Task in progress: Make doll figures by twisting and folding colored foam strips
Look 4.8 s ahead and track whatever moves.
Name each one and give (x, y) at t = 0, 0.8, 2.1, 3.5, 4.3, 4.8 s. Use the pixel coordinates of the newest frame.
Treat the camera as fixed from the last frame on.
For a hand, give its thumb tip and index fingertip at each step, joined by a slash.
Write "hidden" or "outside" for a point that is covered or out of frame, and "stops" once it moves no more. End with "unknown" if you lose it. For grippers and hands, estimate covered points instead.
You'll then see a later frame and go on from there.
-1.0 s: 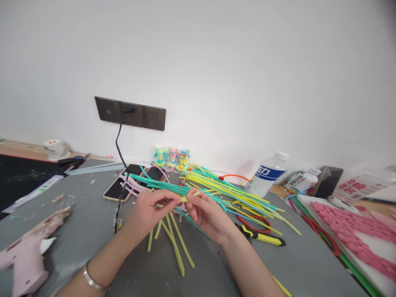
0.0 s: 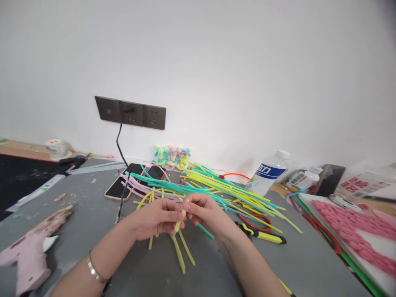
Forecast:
folded yellow pipe cleaner: (180, 220) (180, 219) (180, 199) (179, 190) (180, 195) (179, 194)
yellow pipe cleaner: (186, 245) (186, 245) (186, 245) (186, 245) (185, 189) (186, 196)
left hand: (187, 215)/(185, 220) (188, 211)/(184, 216) (183, 195)/(180, 198) (176, 188)/(172, 193) (173, 189)/(171, 192) (176, 192)/(177, 189)
right hand: (181, 203)/(185, 213) (183, 206)/(184, 208) (181, 205)/(179, 206) (179, 204)/(182, 208) (188, 194)/(190, 196) (182, 196)/(190, 204)

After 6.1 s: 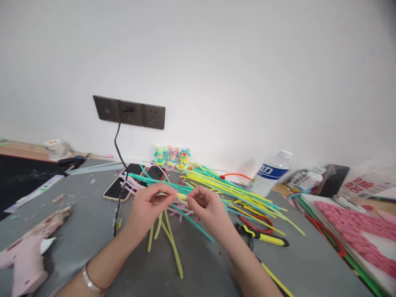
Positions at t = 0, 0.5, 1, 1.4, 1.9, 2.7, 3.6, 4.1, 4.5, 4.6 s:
folded yellow pipe cleaner: (181, 196) (185, 199) (184, 226) (180, 233) stops
yellow pipe cleaner: (187, 198) (188, 199) (186, 204) (181, 215) (175, 205) (178, 201) (178, 197) (183, 198) (182, 208) (182, 210)
left hand: (174, 195)/(176, 197) (177, 201)/(183, 206) (185, 214)/(181, 212) (185, 203)/(181, 211) (180, 194)/(176, 203) (178, 189)/(177, 193) (182, 200)/(181, 197) (180, 200)/(181, 200) (184, 206)/(184, 210) (185, 214)/(184, 215)
right hand: (185, 199)/(191, 203) (188, 200)/(193, 205) (191, 194)/(190, 199) (184, 201)/(182, 205) (186, 198)/(183, 204) (178, 205)/(175, 203) (187, 195)/(185, 200) (187, 196)/(192, 202) (182, 207)/(186, 210) (181, 210)/(184, 211)

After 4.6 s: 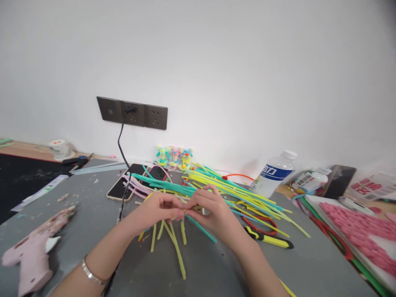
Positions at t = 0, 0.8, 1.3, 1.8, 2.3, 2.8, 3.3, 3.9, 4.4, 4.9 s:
yellow pipe cleaner: (184, 210) (179, 226) (177, 217) (183, 205) (183, 202) (181, 198) (183, 206) (184, 203) stops
left hand: (187, 215)/(186, 215) (188, 220)/(181, 222) (188, 206)/(177, 209) (184, 197)/(178, 201) (183, 195)/(178, 200) (182, 197)/(178, 196) (180, 205)/(182, 207) (185, 204)/(187, 203) (182, 200)/(182, 204) (182, 200)/(185, 202)
right hand: (183, 210)/(186, 212) (184, 214)/(184, 213) (186, 202)/(186, 208) (187, 200)/(184, 204) (189, 200)/(182, 204) (187, 201)/(184, 205) (185, 205)/(183, 209) (190, 202)/(187, 209) (190, 198)/(192, 198) (189, 199)/(188, 201)

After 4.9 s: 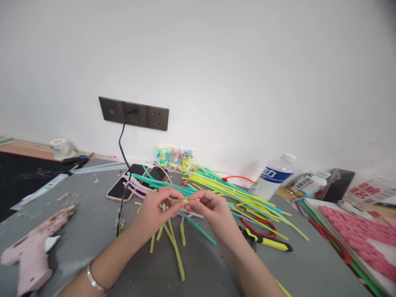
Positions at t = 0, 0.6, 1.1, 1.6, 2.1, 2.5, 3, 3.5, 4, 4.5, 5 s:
yellow pipe cleaner: (186, 201) (190, 210) (188, 198) (187, 197) (186, 202) (186, 202) (187, 198) (184, 197) (186, 201) stops
left hand: (182, 201)/(185, 203) (182, 209)/(185, 214) (180, 201)/(184, 205) (180, 202)/(185, 204) (179, 202)/(183, 206) (184, 203)/(187, 205) (180, 202)/(183, 211) (180, 200)/(183, 206) (185, 205)/(186, 208) stops
right hand: (189, 200)/(188, 202) (193, 206)/(197, 204) (189, 196)/(193, 198) (190, 199)/(188, 199) (189, 197)/(190, 199) (188, 197)/(190, 202) (191, 195)/(196, 194) (185, 202)/(185, 196) (189, 197)/(191, 193) (191, 196)/(193, 197) (191, 196)/(194, 197)

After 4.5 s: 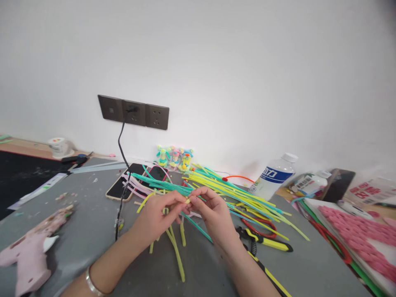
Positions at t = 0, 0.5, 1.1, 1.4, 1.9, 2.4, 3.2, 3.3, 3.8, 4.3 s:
yellow pipe cleaner: (187, 201) (188, 202) (186, 199) (187, 201) (186, 203) (182, 202) (185, 201) (185, 201) (185, 202) (186, 210)
right hand: (191, 196)/(193, 197) (191, 196)/(194, 197) (189, 199)/(190, 198) (188, 200)/(188, 197) (186, 203)/(185, 201) (187, 202)/(185, 204) (188, 199)/(187, 202) (187, 198)/(187, 202) (184, 201)/(188, 205) (181, 238)/(187, 238)

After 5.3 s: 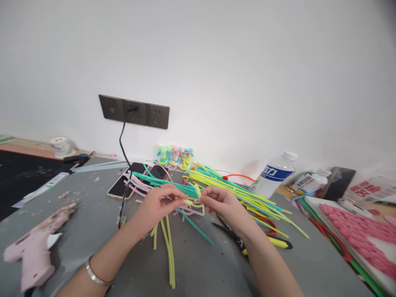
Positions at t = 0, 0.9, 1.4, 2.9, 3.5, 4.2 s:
folded yellow pipe cleaner: (198, 192) (191, 211) (188, 232) hidden (181, 235) (181, 235)
yellow pipe cleaner: (188, 202) (186, 207) (189, 228) hidden (181, 228) (181, 228)
long yellow pipe cleaner: (171, 250) (171, 250) (171, 250) (169, 231) (185, 228) (190, 198)
left hand: (184, 200)/(186, 200) (186, 207)/(187, 207) (182, 224)/(185, 228) (179, 196)/(182, 201) (175, 189)/(178, 188) (177, 191)/(178, 196)
right hand: (198, 196)/(201, 199) (191, 206)/(197, 212) (185, 222)/(190, 228) (178, 243)/(174, 242) (184, 230)/(182, 226) (199, 192)/(203, 209)

